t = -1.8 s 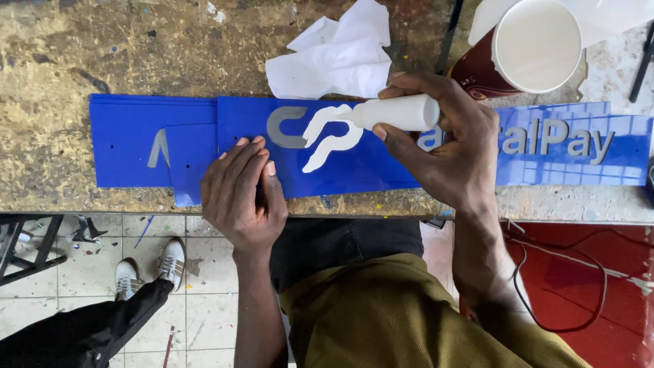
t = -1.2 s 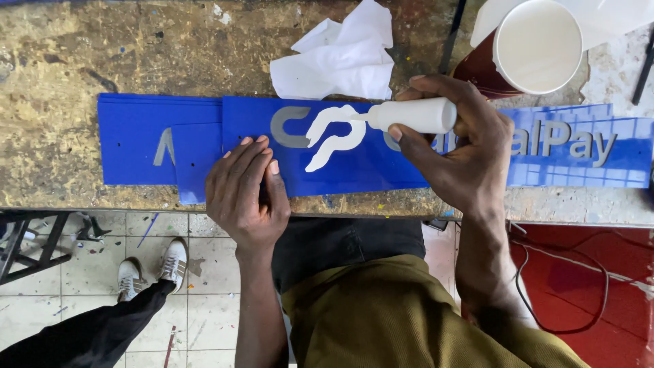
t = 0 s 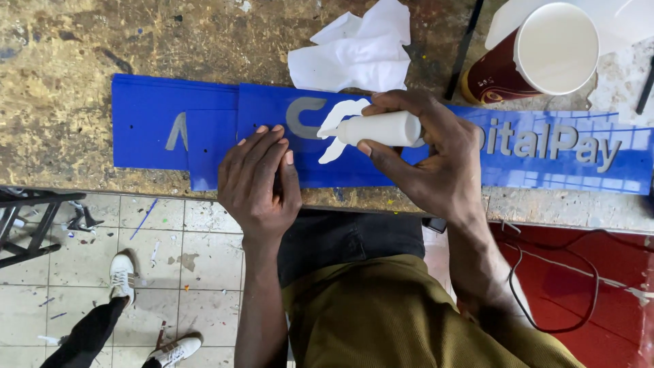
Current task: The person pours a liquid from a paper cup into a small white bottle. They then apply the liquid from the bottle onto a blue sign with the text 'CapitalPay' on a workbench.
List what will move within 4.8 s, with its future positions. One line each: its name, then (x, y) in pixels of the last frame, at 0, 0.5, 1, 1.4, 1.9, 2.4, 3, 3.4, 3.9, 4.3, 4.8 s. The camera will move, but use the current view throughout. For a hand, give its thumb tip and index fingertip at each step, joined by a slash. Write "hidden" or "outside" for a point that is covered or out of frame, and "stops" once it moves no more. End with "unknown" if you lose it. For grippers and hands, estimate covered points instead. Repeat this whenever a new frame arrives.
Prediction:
small white squeeze bottle: (379, 129) (359, 131) (378, 123) (369, 128) (362, 124) (355, 122) (351, 128) (338, 117) (348, 128) (369, 122) (348, 108)
right hand: (360, 145)/(378, 100) (341, 146)/(354, 108) (360, 136)/(377, 99) (350, 143)/(362, 110) (343, 139)/(357, 101) (338, 134)/(350, 99) (334, 145)/(342, 110) (321, 132)/(328, 97) (330, 147)/(335, 107) (355, 139)/(362, 103) (331, 121)/(341, 87)

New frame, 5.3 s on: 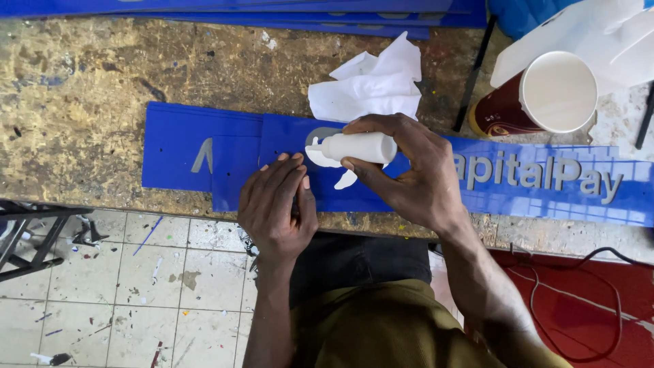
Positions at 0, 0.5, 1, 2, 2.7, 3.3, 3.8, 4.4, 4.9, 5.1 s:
small white squeeze bottle: (359, 147) (382, 132) (394, 129) (360, 139) (371, 138) (365, 141) (367, 134) (374, 133) (378, 138) (385, 137)
right hand: (344, 161)/(352, 130) (366, 144)/(381, 116) (377, 141)/(394, 112) (345, 153)/(357, 119) (354, 149)/(368, 117) (349, 151)/(361, 121) (351, 146)/(365, 116) (358, 144)/(373, 114) (360, 149)/(375, 122) (369, 147)/(385, 118)

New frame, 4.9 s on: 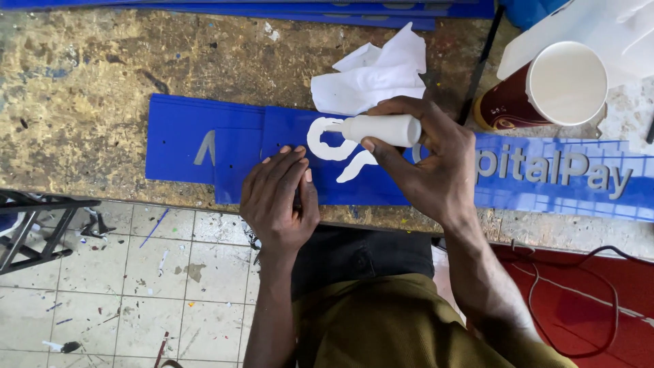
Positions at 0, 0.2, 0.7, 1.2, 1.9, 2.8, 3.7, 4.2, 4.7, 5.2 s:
small white squeeze bottle: (381, 130) (388, 128) (382, 132) (391, 128) (384, 132) (400, 126) (436, 121) (492, 149) (517, 170) (518, 167)
left hand: (304, 169)/(309, 162) (304, 168)/(309, 163) (305, 169)/(309, 162) (305, 169)/(309, 162) (305, 169)/(309, 162) (303, 168)/(308, 163) (304, 167)/(308, 160) (309, 167)/(311, 159) (426, 216)/(430, 201) (420, 202)/(423, 193)
right hand: (363, 140)/(378, 113) (372, 138)/(388, 109) (366, 145)/(380, 111) (375, 140)/(391, 109) (368, 144)/(382, 112) (383, 136)/(400, 109) (433, 132)/(453, 108) (501, 162)/(509, 139) (500, 178)/(534, 159) (499, 172)/(530, 155)

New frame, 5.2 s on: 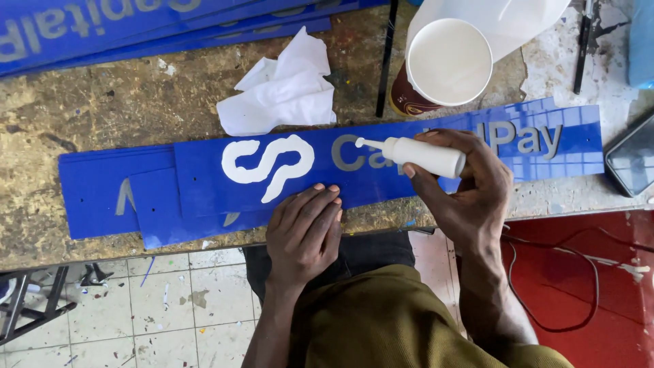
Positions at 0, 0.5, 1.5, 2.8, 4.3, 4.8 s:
small white squeeze bottle: (422, 155) (418, 154) (413, 155) (410, 153) (388, 146) (378, 159)
right hand: (406, 164)/(430, 142) (405, 163)/(425, 139) (395, 158)/(416, 139) (393, 163)/(421, 133) (371, 155)/(399, 105) (362, 170)/(379, 119)

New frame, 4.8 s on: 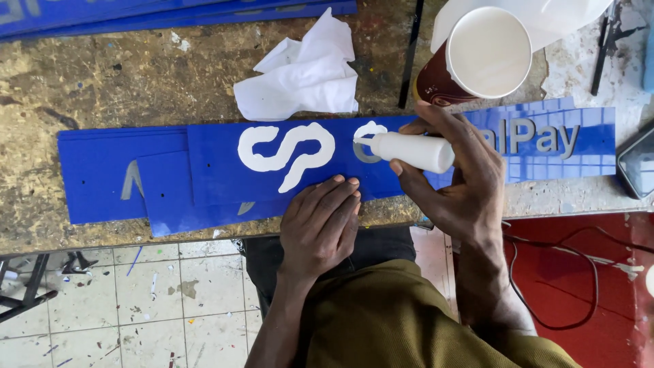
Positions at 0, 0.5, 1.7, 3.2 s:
small white squeeze bottle: (411, 150) (415, 163) (418, 151) (435, 171)
right hand: (392, 160)/(417, 108) (392, 174)/(416, 118) (397, 163)/(426, 111) (413, 180)/(437, 134)

